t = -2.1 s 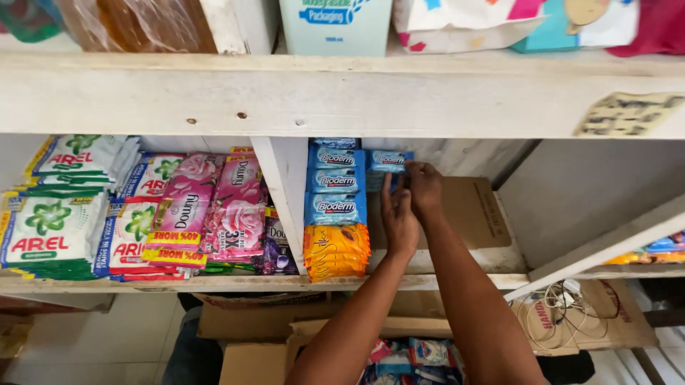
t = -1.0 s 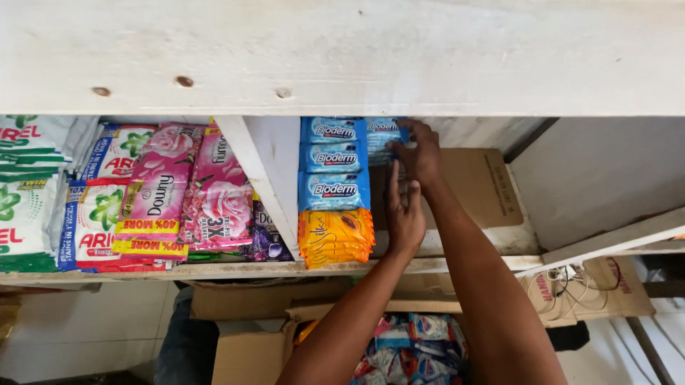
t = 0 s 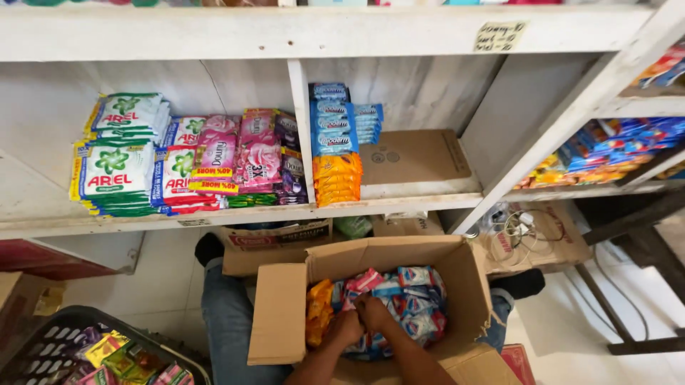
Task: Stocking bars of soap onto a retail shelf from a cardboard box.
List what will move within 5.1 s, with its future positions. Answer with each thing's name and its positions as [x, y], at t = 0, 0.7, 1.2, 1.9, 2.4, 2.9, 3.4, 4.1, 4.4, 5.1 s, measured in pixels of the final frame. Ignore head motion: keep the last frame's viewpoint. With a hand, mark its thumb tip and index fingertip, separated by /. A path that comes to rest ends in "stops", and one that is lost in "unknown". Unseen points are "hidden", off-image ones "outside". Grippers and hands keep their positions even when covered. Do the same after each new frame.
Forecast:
blue Bioderm soap bar: hidden hidden hidden [341, 279] [342, 283] [362, 284] [366, 280] [385, 231] [393, 200] [382, 136]
left hand: [368, 324]/[362, 322] [364, 306]/[358, 300] [338, 294]/[333, 294] [339, 286]/[336, 285] [344, 286]/[336, 280] [364, 290]/[361, 282] [360, 288]/[360, 291] [376, 245]/[375, 248] [383, 212]/[383, 212] [387, 165]/[363, 149]
right hand: [356, 307]/[358, 307] [359, 304]/[360, 307] [365, 300]/[364, 301] [348, 282]/[347, 278] [356, 289]/[354, 283] [373, 300]/[367, 282] [373, 295]/[372, 273] [401, 243]/[399, 237] [412, 211]/[412, 205] [397, 145]/[396, 143]

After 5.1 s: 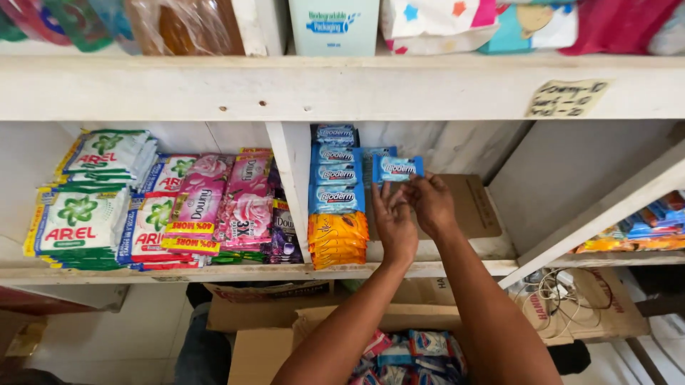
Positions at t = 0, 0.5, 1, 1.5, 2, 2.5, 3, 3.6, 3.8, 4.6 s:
blue Bioderm soap bar: [397, 168] [385, 149] [380, 142] stops
left hand: [403, 202]/[375, 182] [396, 173]/[374, 159] [395, 167]/[374, 156] [417, 195]/[406, 177] [372, 355]/[371, 350] [366, 366]/[360, 366] [335, 340]/[340, 341] [350, 340]/[351, 340] [351, 340]/[349, 342] [354, 323]/[344, 318]
right hand: [416, 177]/[415, 174] [398, 153]/[397, 156] [391, 145]/[395, 152] [425, 161]/[419, 172] [373, 345]/[369, 344] [363, 358]/[356, 357] [378, 351]/[376, 350] [369, 361]/[369, 349] [361, 346]/[356, 338] [355, 328]/[357, 320]

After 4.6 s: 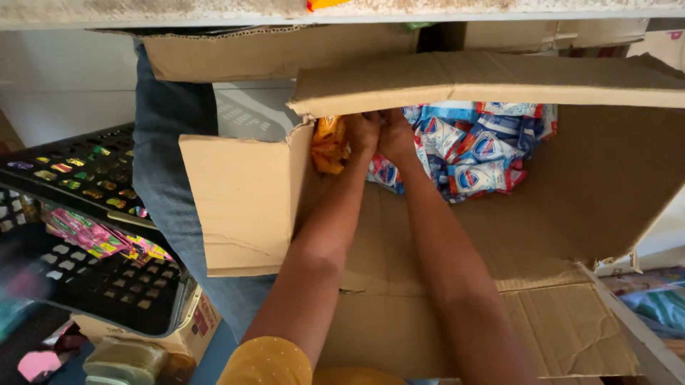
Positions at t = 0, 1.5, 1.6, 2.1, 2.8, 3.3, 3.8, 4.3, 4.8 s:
blue Bioderm soap bar: hidden [400, 188] [402, 203] [403, 215] [476, 176] hidden hidden hidden hidden
left hand: [373, 103]/[360, 94] [405, 171]/[395, 172] [398, 186]/[389, 186] [384, 211]/[386, 209] [442, 193]/[440, 180] unknown
right hand: [376, 116]/[379, 102] [397, 218]/[405, 181] [399, 232]/[406, 194] [429, 226]/[425, 213] [549, 189]/[533, 185] unknown

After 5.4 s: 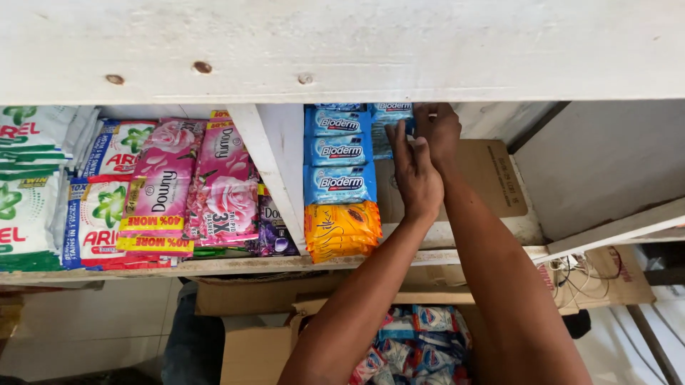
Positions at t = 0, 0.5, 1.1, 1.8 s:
left hand: [420, 140]/[401, 120] [435, 172]/[413, 149] [427, 187]/[410, 165] [424, 193]/[409, 171]
right hand: [418, 103]/[424, 110] [402, 121]/[416, 107] [401, 130]/[419, 103] [401, 126]/[411, 102]

